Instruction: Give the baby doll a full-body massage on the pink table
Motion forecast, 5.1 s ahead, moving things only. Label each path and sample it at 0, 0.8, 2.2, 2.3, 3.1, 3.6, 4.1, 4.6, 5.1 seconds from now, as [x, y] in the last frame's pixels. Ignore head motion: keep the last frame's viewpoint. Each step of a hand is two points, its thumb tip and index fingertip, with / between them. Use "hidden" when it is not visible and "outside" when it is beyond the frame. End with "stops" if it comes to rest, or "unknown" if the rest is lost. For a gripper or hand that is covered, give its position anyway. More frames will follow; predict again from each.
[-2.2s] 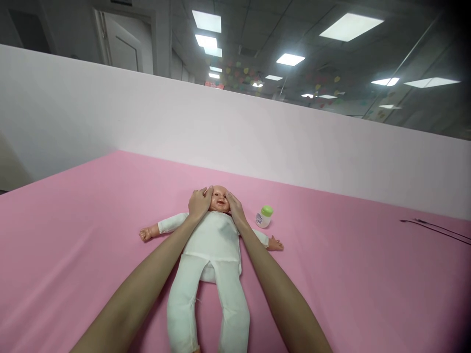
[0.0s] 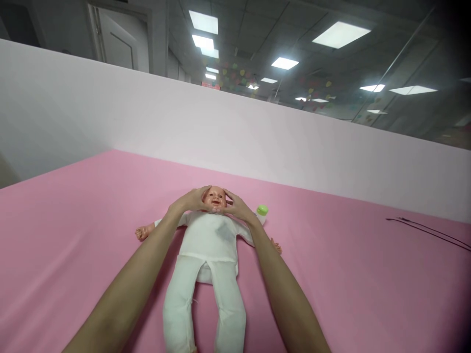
right hand: [219, 211]/[220, 188] [222, 210]/[221, 189] [224, 217]/[225, 224] [228, 221]/[228, 230] [274, 232]/[275, 233] [234, 243]/[227, 232] [263, 229]/[259, 231] [239, 245]/[234, 232] [250, 232]/[251, 230]

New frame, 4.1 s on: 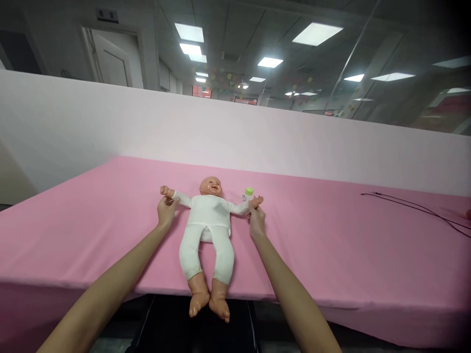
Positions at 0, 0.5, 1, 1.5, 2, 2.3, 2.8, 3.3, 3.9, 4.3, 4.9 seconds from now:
left hand: [179, 199]/[177, 199] [191, 206]/[195, 203] [184, 199]/[185, 197] [191, 205]/[197, 200] [184, 200]/[186, 197] [179, 198]/[180, 198] [192, 207]/[199, 202] [184, 200]/[187, 198] [183, 197]/[184, 196] [188, 202]/[192, 199] [188, 205]/[181, 189]
right hand: [247, 201]/[245, 204] [230, 213]/[226, 205] [237, 205]/[239, 204] [231, 212]/[229, 206] [236, 206]/[238, 204] [240, 204]/[243, 204] [229, 215]/[224, 209] [236, 207]/[237, 205] [236, 206]/[236, 206] [231, 210]/[229, 204] [232, 209]/[233, 202]

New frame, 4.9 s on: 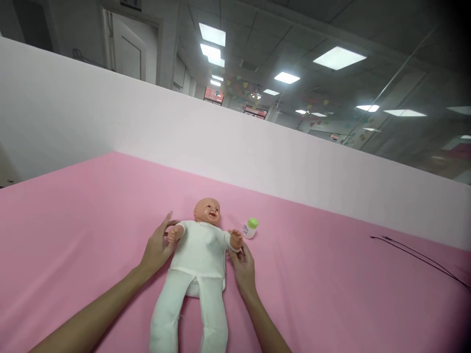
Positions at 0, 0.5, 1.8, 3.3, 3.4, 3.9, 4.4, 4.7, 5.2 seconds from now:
left hand: [177, 235]/[171, 213] [158, 217]/[132, 206] [205, 235]/[213, 230] [228, 217]/[245, 222] [221, 221]/[237, 220] [206, 217]/[231, 222] [187, 234]/[188, 222] [178, 228]/[179, 216] [172, 231]/[170, 218]
right hand: [230, 249]/[232, 238] [261, 240]/[263, 241] [231, 255]/[224, 252] unknown

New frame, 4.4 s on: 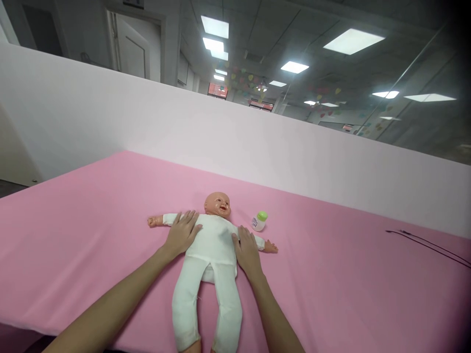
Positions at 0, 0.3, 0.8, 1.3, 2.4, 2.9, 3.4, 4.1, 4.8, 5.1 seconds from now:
left hand: [199, 227]/[200, 216] [191, 221]/[191, 210] [185, 224]/[183, 212] [169, 228]/[167, 220] [201, 206]/[192, 212] [179, 237]/[186, 238] [202, 210]/[191, 215] [189, 222]/[189, 221] [179, 235]/[184, 234] [187, 223]/[188, 223]
right hand: [232, 235]/[236, 227] [244, 235]/[248, 225] [250, 238]/[250, 233] [255, 238]/[271, 238] [233, 215]/[237, 226] [239, 247]/[241, 247] [233, 219]/[239, 229] [238, 230]/[238, 229] [240, 245]/[237, 238] [237, 234]/[237, 234]

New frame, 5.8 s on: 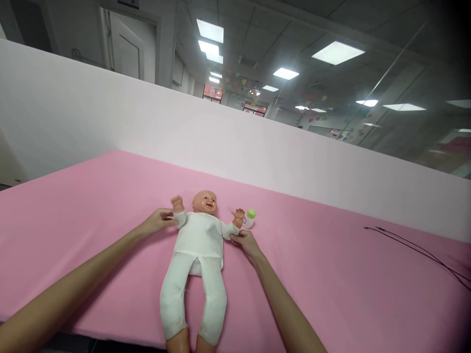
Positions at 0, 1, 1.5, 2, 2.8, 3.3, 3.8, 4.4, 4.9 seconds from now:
left hand: [179, 222]/[182, 220] [183, 218]/[184, 218] [173, 234]/[178, 216] [157, 213]/[148, 212] unknown
right hand: [229, 236]/[229, 234] [228, 236]/[227, 237] [230, 242]/[230, 229] [253, 233]/[256, 235] [248, 222]/[247, 210] [228, 223]/[233, 206] [213, 221]/[219, 202] [203, 229]/[211, 217] [201, 244]/[206, 226]

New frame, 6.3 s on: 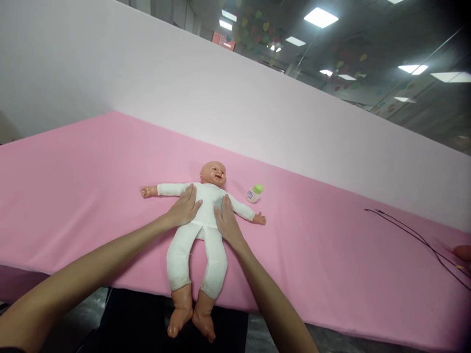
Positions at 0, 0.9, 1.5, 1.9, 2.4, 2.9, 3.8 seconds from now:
left hand: [202, 201]/[195, 188] [205, 210]/[199, 193] [206, 202]/[196, 187] [169, 285]/[178, 269] [170, 313]/[178, 296] [187, 214]/[188, 215] [183, 224]/[184, 219]
right hand: [215, 206]/[224, 195] [212, 213]/[220, 199] [221, 203]/[225, 193] [256, 209]/[257, 214] [250, 215]/[255, 221] [236, 196]/[234, 201] [236, 200]/[232, 203]

